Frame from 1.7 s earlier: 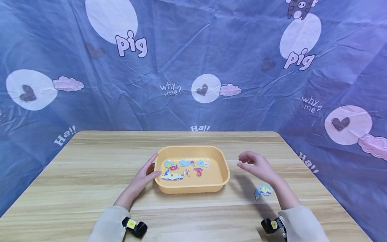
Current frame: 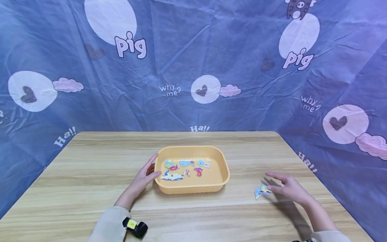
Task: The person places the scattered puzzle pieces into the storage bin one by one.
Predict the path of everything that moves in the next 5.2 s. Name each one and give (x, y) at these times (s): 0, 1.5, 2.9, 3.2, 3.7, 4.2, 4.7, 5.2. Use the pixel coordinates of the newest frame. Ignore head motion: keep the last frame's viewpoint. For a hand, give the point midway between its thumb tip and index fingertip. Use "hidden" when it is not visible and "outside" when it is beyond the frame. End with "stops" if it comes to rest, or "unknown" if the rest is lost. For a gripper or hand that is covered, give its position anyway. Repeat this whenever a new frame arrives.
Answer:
blue and yellow dolphin puzzle piece: (262, 191) (263, 190) (265, 185) (267, 180) (265, 174) (256, 164) (247, 155) (232, 149)
right hand: (272, 182) (273, 192) (277, 187) (278, 182) (275, 176) (267, 166) (258, 157) (241, 152)

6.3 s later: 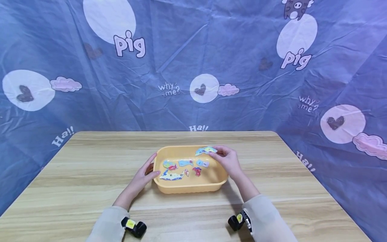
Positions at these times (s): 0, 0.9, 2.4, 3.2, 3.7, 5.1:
blue and yellow dolphin puzzle piece: (206, 151) (193, 157) (177, 172) (176, 178) (176, 181) (177, 182)
right hand: (214, 152) (200, 159) (184, 173) (183, 179) (184, 183) (194, 175)

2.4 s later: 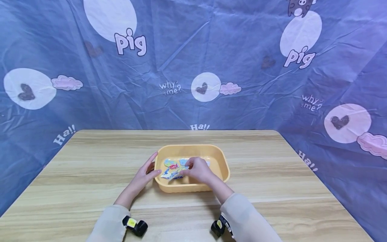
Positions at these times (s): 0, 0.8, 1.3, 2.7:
blue and yellow dolphin puzzle piece: (178, 171) (177, 177) (177, 181) (178, 181)
right hand: (185, 172) (184, 178) (185, 183) (195, 175)

